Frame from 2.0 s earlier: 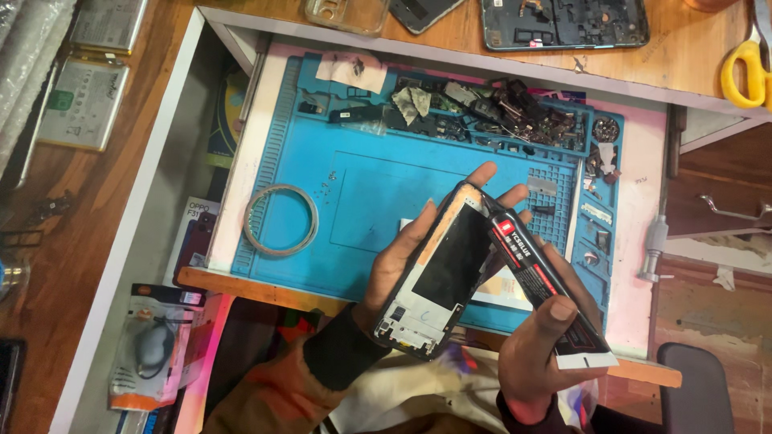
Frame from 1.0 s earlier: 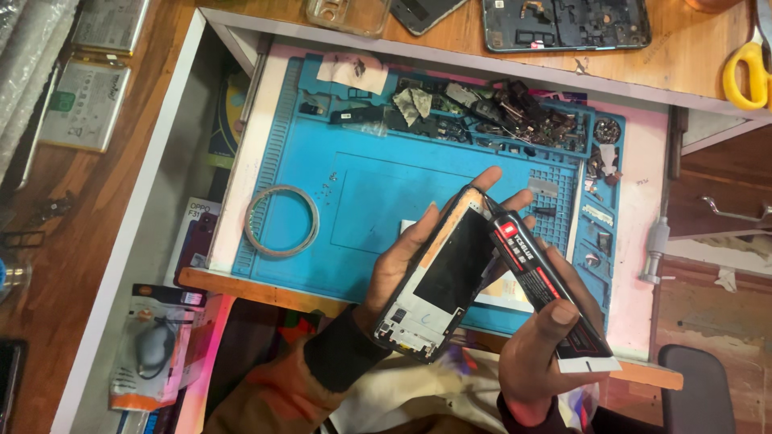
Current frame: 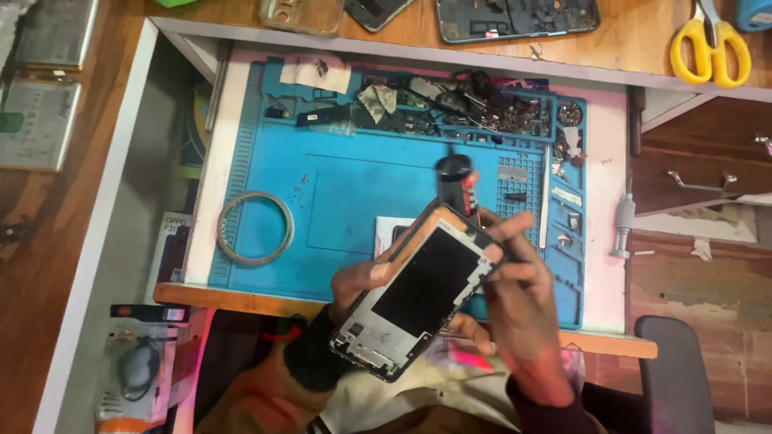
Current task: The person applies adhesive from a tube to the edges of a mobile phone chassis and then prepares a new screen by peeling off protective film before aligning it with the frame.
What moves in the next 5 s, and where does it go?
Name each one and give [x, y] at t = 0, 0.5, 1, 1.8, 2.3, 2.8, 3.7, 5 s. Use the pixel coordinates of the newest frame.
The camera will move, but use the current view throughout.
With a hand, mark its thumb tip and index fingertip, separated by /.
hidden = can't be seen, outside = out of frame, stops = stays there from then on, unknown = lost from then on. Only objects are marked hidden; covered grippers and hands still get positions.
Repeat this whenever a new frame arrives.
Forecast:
phone chassis: [417, 291] [419, 296] [424, 298] [423, 296] [423, 298] [422, 299] [419, 299] [324, 215]
black and red adhesive tube: [457, 193] [477, 196] [489, 204] [488, 205] [489, 207] [493, 208] [495, 212] [615, 160]
black tube cap with pin: [515, 197] [540, 195] [554, 154] [537, 157] [538, 156] [540, 158] [526, 197] [631, 111]
left hand: [382, 268]/[465, 187] [394, 271]/[476, 178] [411, 287]/[485, 188] [408, 283]/[480, 187] [408, 285]/[483, 188] [408, 286]/[484, 191] [395, 286]/[489, 195] [289, 167]/[293, 105]
right hand: [502, 251]/[479, 231] [533, 198]/[534, 170] [568, 152]/[563, 133] [546, 148]/[545, 132] [550, 147]/[546, 132] [546, 148]/[552, 129] [520, 197]/[502, 178] [486, 233]/[501, 168]

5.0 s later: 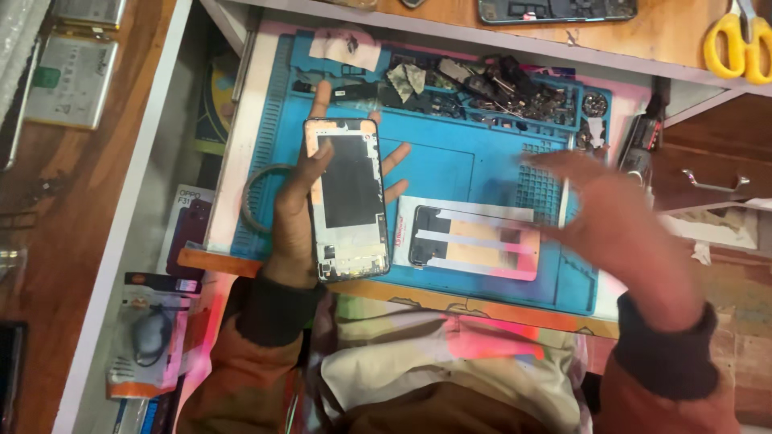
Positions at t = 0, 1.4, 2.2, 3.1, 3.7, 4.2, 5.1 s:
phone chassis: [347, 199] [400, 216] [448, 224] [463, 233] stops
replacement phone screen: [473, 242] [514, 204] [599, 243] [568, 335] [607, 374] [600, 371] [596, 367]
white film strip: [482, 218] [532, 185] [622, 218] [573, 285] hidden hidden hidden
left hand: [322, 146]/[323, 84] [368, 151]/[391, 149] [467, 182]/[425, 135] [577, 408]/[532, 236] [592, 425]/[617, 303] [589, 411]/[642, 340] [577, 394]/[632, 339]
right hand: [509, 224]/[528, 159] [507, 247]/[529, 177] [566, 278]/[665, 153] [628, 313]/[671, 236] [631, 329]/[643, 315] [621, 349]/[633, 329] [609, 346]/[632, 328]

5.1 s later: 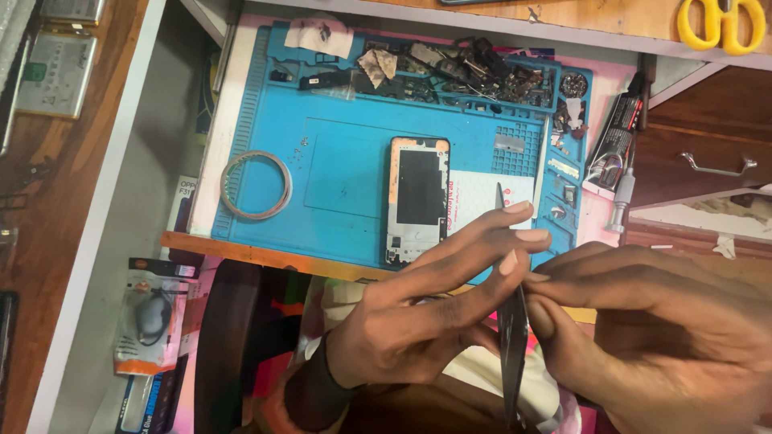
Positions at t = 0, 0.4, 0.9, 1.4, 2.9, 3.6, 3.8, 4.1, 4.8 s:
replacement phone screen: [511, 313] [510, 314] [507, 312] [502, 312] [504, 313] [397, 253] [389, 236] [455, 267] [493, 296]
left hand: [502, 344]/[522, 273] [494, 346]/[515, 275] [497, 338]/[514, 269] [487, 340]/[500, 263] [492, 329]/[509, 272] [345, 301]/[367, 167] [339, 280]/[376, 161] [415, 302]/[459, 190] [482, 355]/[490, 291]
right hand: [526, 294]/[544, 275] [536, 293]/[544, 275] [531, 293]/[544, 268] [526, 285]/[539, 265] [501, 309]/[524, 271] [638, 255]/[643, 246] [638, 253]/[644, 244] [637, 237]/[645, 228] [542, 301]/[544, 283]

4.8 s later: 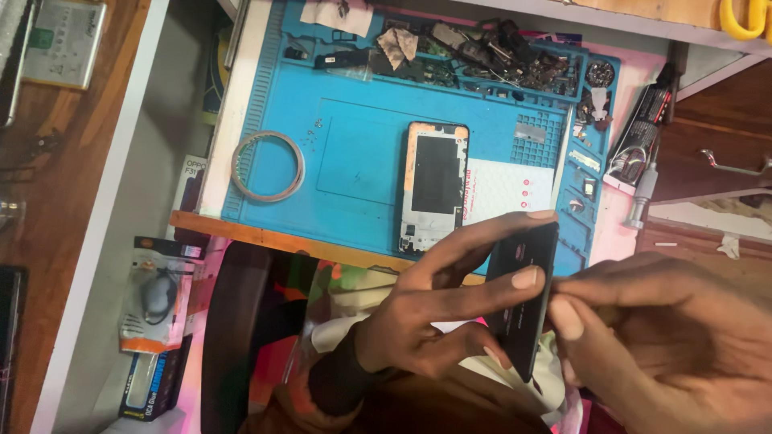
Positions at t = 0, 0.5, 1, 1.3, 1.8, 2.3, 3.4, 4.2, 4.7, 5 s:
replacement phone screen: [522, 295] [521, 294] [518, 298] [516, 299] [511, 301] [508, 295] [505, 298] [511, 301] [511, 300] [516, 291]
left hand: [507, 355]/[526, 291] [505, 341]/[528, 296] [505, 345]/[522, 299] [502, 340]/[539, 297] [481, 321]/[538, 301] [489, 317]/[539, 297] [486, 329]/[523, 301] [486, 323]/[528, 305] [499, 336]/[524, 302] [496, 352]/[512, 241]
right hand: [573, 302]/[577, 283] [567, 309]/[575, 301] [564, 313]/[567, 304] [561, 312]/[567, 300] [552, 312]/[555, 303] [546, 305]/[560, 298] [534, 316]/[547, 283] [538, 317]/[557, 279] [535, 313]/[557, 279] [544, 280]/[563, 248]

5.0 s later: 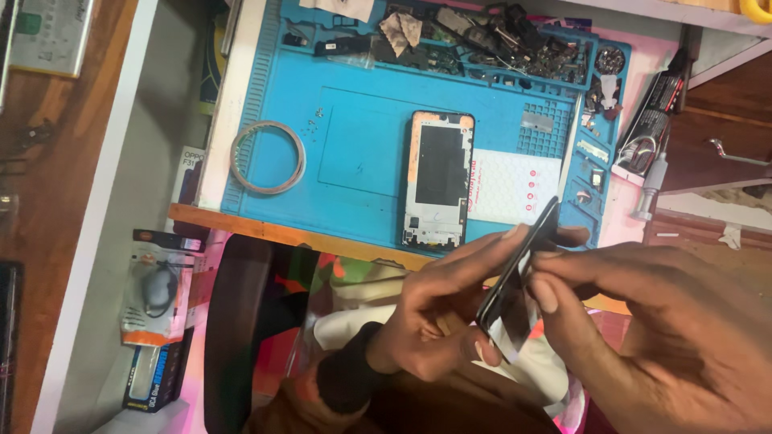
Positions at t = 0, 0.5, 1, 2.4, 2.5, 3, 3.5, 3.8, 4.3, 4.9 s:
replacement phone screen: [517, 287] [537, 275] [526, 283] [413, 201] [409, 194] [421, 195] [423, 198] [421, 203] stops
left hand: [496, 349]/[513, 236] [510, 354]/[517, 257] [505, 352]/[521, 268] [344, 187]/[429, 146] [346, 184]/[429, 148] [389, 217]/[435, 157] [386, 206]/[445, 158] [383, 201]/[454, 163] [383, 205]/[445, 160] [381, 204]/[436, 153]
right hand: [546, 276]/[566, 243] [555, 297]/[559, 262] [559, 287]/[573, 264] [502, 312]/[504, 280] [489, 301]/[489, 275] [470, 297]/[477, 279] [466, 297]/[471, 277] [472, 289]/[475, 266] [471, 304]/[471, 277] [469, 302]/[474, 279]

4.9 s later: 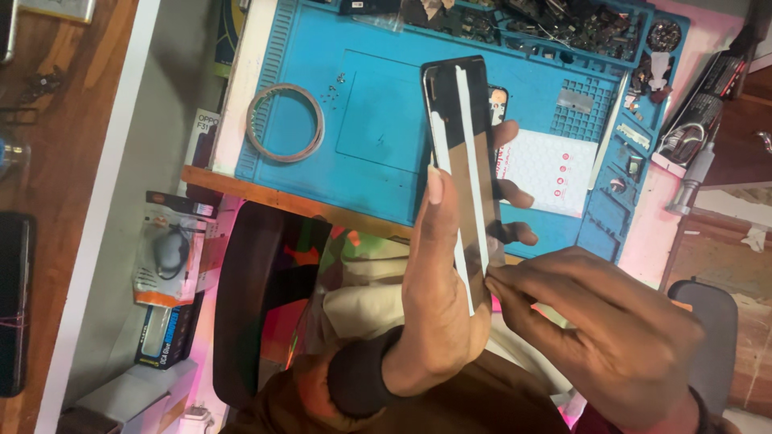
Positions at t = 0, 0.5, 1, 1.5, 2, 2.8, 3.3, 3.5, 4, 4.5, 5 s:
replacement phone screen: [460, 182] [460, 184] [463, 187] [459, 184] [453, 189] [469, 192] [466, 201] [470, 203] [466, 198] [468, 198] [476, 192]
left hand: [424, 177]/[484, 124] [424, 185]/[487, 129] [431, 191]/[487, 127] [446, 211]/[467, 138] [433, 197]/[460, 124] [462, 219]/[482, 141] [422, 185]/[490, 145] [425, 189]/[491, 142] [434, 195]/[491, 147] [438, 191]/[495, 145] [463, 228]/[489, 143]
right hand: [504, 289]/[512, 265] [508, 291]/[511, 266] [500, 280]/[515, 263] [493, 284]/[508, 269] [498, 294]/[503, 272] [498, 276]/[505, 268] [497, 304]/[509, 269] [500, 286]/[504, 273] [494, 289]/[504, 274] [502, 295]/[503, 275] [486, 282]/[502, 268]

